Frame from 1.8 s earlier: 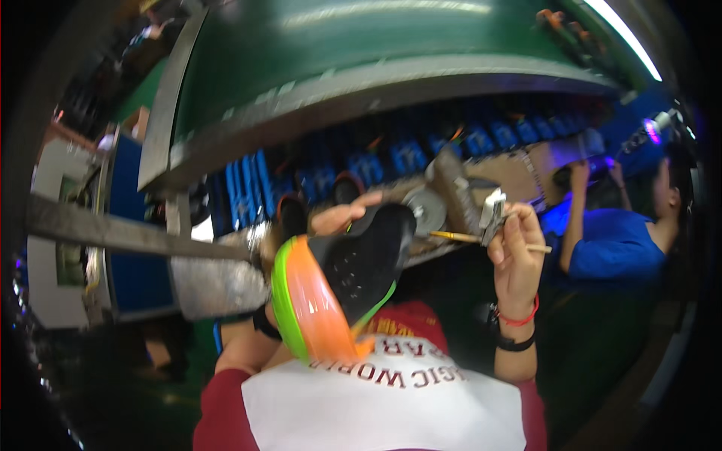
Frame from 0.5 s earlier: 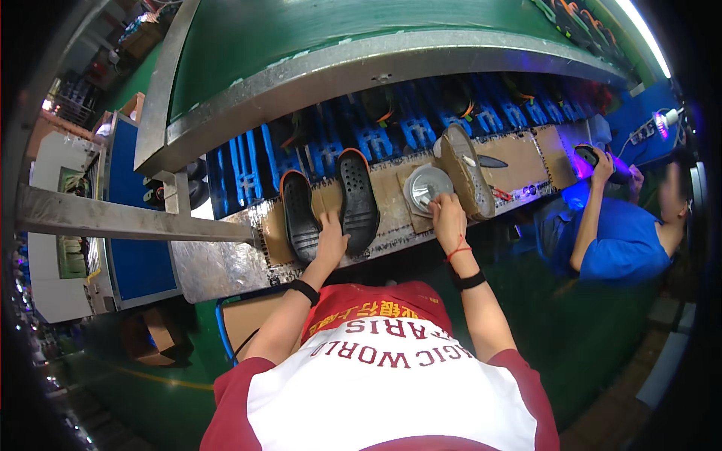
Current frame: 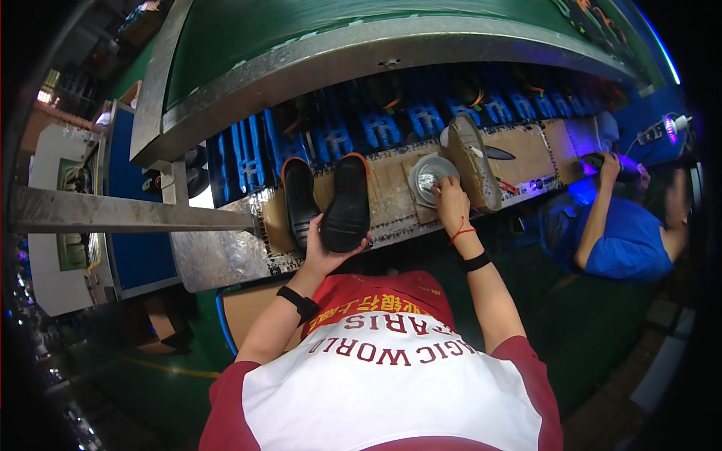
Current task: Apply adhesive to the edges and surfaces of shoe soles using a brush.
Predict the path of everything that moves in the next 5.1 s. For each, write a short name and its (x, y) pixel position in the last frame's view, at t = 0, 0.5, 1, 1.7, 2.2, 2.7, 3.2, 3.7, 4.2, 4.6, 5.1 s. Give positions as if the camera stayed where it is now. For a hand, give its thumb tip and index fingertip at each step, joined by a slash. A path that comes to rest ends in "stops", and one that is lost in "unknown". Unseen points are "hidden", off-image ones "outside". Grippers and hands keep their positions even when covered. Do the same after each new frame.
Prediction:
black sole with orange and green trim: (347, 205) (320, 184) (328, 222) (324, 237) (348, 291) (357, 297) (359, 293) (317, 161) (313, 180) (327, 176) (370, 180)
thin wooden brush: hidden hidden (464, 273) (468, 260) (468, 242) hidden hidden hidden hidden hidden (474, 218)
metal clip with white pad: (432, 185) (438, 186) (415, 234) (423, 212) (416, 219) (410, 235) (409, 238) (435, 177) (432, 177) (449, 169) (466, 180)
left hand: (323, 213)/(357, 211) (366, 253)/(352, 192) (363, 250)/(381, 214) (352, 232)/(340, 186) (373, 206)/(354, 179) (352, 212)/(350, 194) (365, 206)/(356, 180) (363, 229)/(310, 160) (352, 245)/(308, 176) (365, 249)/(326, 170) (395, 281)/(353, 173)
right hand: (435, 188)/(439, 187) (452, 190)/(453, 186) (434, 244)/(438, 233) (441, 223)/(444, 213) (436, 221)/(438, 209) (433, 229)/(433, 222) (432, 230)/(430, 221) (445, 179)/(443, 175) (440, 177)/(439, 174) (464, 177)/(464, 168) (493, 184)/(479, 169)

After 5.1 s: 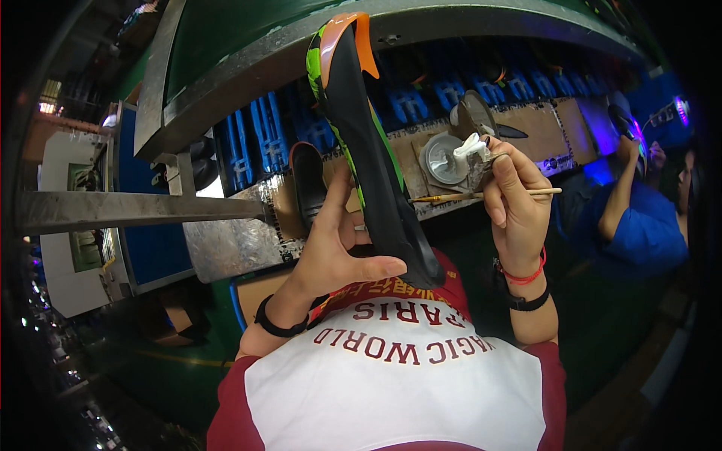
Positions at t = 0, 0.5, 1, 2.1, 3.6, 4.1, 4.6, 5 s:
black sole with orange and green trim: (372, 158) (371, 158) (370, 158) (381, 161) (378, 163) (331, 193) (368, 174) (510, 130)
thin wooden brush: (485, 195) (482, 198) (487, 198) (489, 187) (492, 196) (550, 210) (561, 226) (588, 240)
metal clip with white pad: (475, 154) (464, 158) (472, 161) (471, 144) (476, 155) (578, 173) (576, 195) (597, 213)
right hand: (504, 158)/(488, 143) (496, 162)/(480, 147) (500, 158)/(484, 142) (500, 148)/(485, 131) (506, 157)/(490, 140) (596, 178)/(580, 152) (595, 200)/(582, 183) (611, 219)/(603, 210)

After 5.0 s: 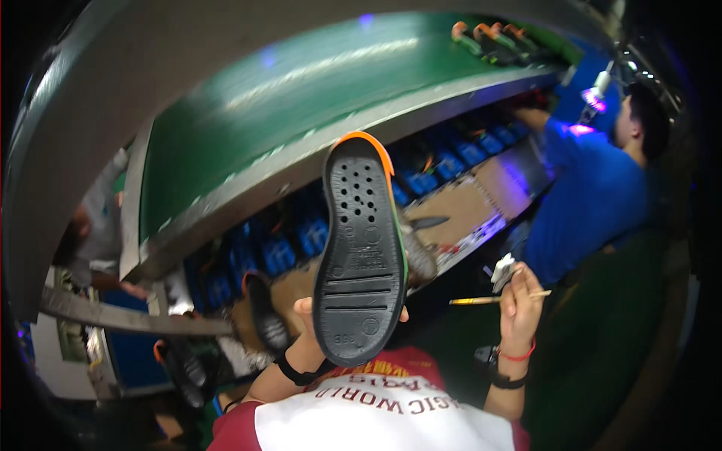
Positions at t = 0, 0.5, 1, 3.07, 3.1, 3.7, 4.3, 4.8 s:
black sole with orange and green trim: (361, 248) (465, 42) (465, 42) hidden hidden hidden hidden hidden
black sole with orange and green trim: (264, 311) (264, 311) (262, 308) (237, 277) (238, 277) (248, 275) (231, 278) (231, 281)
thin wooden brush: (500, 299) (507, 299) hidden hidden hidden hidden (363, 333) (358, 330)
metal clip with white pad: (503, 271) (493, 277) (387, 293) (320, 311) (321, 311) (325, 318) (313, 308) (306, 301)
left hand: (298, 305)/(380, 241) (465, 135)/(453, 119) (273, 342)/(256, 330) (294, 354)/(268, 298) (294, 354)/(270, 299) (298, 352)/(273, 294) (290, 353)/(243, 270) (288, 355)/(245, 271)
right hand: (520, 270)/(510, 264) (510, 278)/(504, 272) (401, 294)/(401, 292) (337, 304)/(332, 296) (338, 304)/(333, 295) (339, 307)/(335, 301) (331, 307)/(326, 301) (324, 302)/(322, 295)

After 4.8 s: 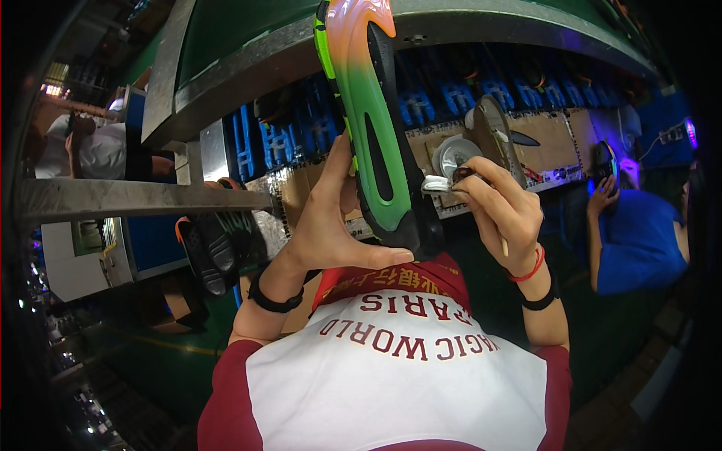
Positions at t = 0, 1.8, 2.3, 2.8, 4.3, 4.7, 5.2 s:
black sole with orange and green trim: (378, 130) (317, 177) (362, 258) (374, 273) stops
thin wooden brush: (502, 241) hidden (508, 211) (495, 214) (494, 211) (493, 214) (491, 219)
metal clip with white pad: (440, 185) (459, 153) (511, 172) (489, 173) (491, 171) (493, 172) (495, 175)
left hand: (404, 257)/(373, 123) (380, 245)/(373, 194) (357, 179)/(355, 143) (388, 220)/(379, 173) (392, 222)/(380, 182) (395, 220)/(382, 181) (395, 217)/(381, 179)
right hand: (461, 192)/(470, 183) (472, 154)/(471, 155) (539, 174)/(521, 167) (521, 170)/(503, 164) (520, 167)/(501, 165) (521, 169)/(504, 167) (522, 172)/(504, 172)

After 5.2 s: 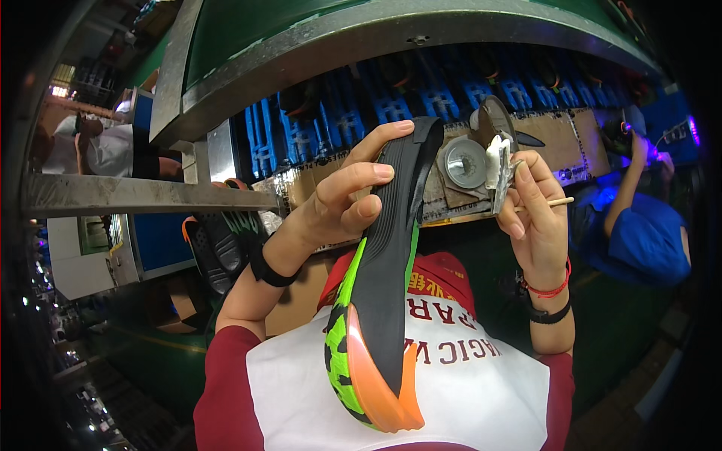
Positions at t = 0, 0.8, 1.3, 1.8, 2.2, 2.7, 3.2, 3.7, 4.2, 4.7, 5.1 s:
black sole with orange and green trim: (381, 271) (511, 125) outside outside outside outside outside hidden hidden hidden hidden
black sole with orange and green trim: hidden hidden hidden hidden hidden (248, 262) (368, 178) (393, 165) (388, 177) (371, 154) (345, 189)
stack of black soles with orange trim: hidden hidden hidden hidden hidden (274, 250) (429, 175) (412, 121) stops
thin wooden brush: (496, 213) (608, 262) (595, 253) (568, 244) (540, 236) (496, 224) (502, 244) hidden hidden hidden (507, 212)
metal clip with white pad: (500, 169) (626, 245) (605, 232) (524, 178) (492, 176) (484, 192) (479, 217) (472, 190) (461, 168) (466, 166) (459, 177)
left hand: (401, 212)/(386, 169) (529, 208)/(516, 122) (591, 69)/(582, 63) (306, 187)/(309, 177) (266, 186)/(275, 178) (276, 288)/(282, 278) (374, 227)/(371, 215) (381, 206)/(363, 184) (364, 186)/(399, 191) (395, 224)/(386, 164) (405, 201)/(393, 153)
right hand: (527, 166)/(509, 166) (633, 256)/(629, 252) (615, 241)/(611, 240) (543, 177)/(537, 176) (508, 172)/(500, 174) (500, 188)/(497, 189) (490, 217)/(491, 218) (477, 193)/(481, 191) (465, 173)/(470, 171) (471, 171)/(473, 168) (477, 183)/(481, 173)

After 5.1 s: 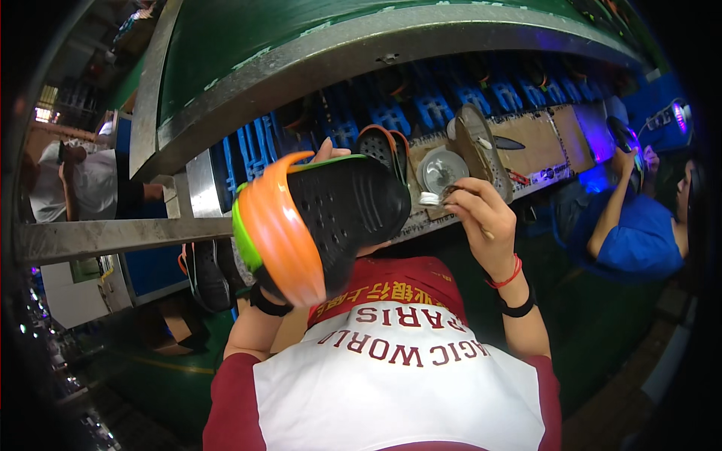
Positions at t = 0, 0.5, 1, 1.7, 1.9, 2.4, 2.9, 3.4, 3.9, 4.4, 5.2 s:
black sole with orange and green trim: (322, 220) (352, 285) (358, 291) (335, 291) (338, 266) (327, 194) (315, 153) (314, 171) (317, 161) (365, 154) (378, 164)
thin wooden brush: (485, 230) (473, 235) (473, 240) (472, 247) (470, 252) (473, 249) hidden hidden hidden (496, 209) (490, 215)
metal clip with white pad: (434, 198) (419, 209) (414, 230) (423, 215) (428, 209) (431, 201) (446, 167) (441, 164) (447, 169) (495, 182) (490, 189)
left hand: (382, 228)/(367, 179) (377, 195)/(364, 166) (382, 203)/(359, 177) (372, 206)/(381, 174) (357, 212)/(362, 177) (368, 256)/(365, 209) (378, 260)/(363, 188) (371, 260)/(333, 180) (377, 264)/(341, 176) (394, 274)/(352, 150) (397, 284)/(360, 153)
right hand: (454, 203)/(456, 194) (440, 212)/(441, 199) (437, 224)/(436, 216) (442, 219)/(444, 206) (445, 216)/(446, 205) (451, 209)/(453, 200) (462, 170)/(459, 169) (454, 167)/(452, 169) (462, 170)/(460, 169) (524, 182)/(513, 178) (519, 187)/(510, 186)

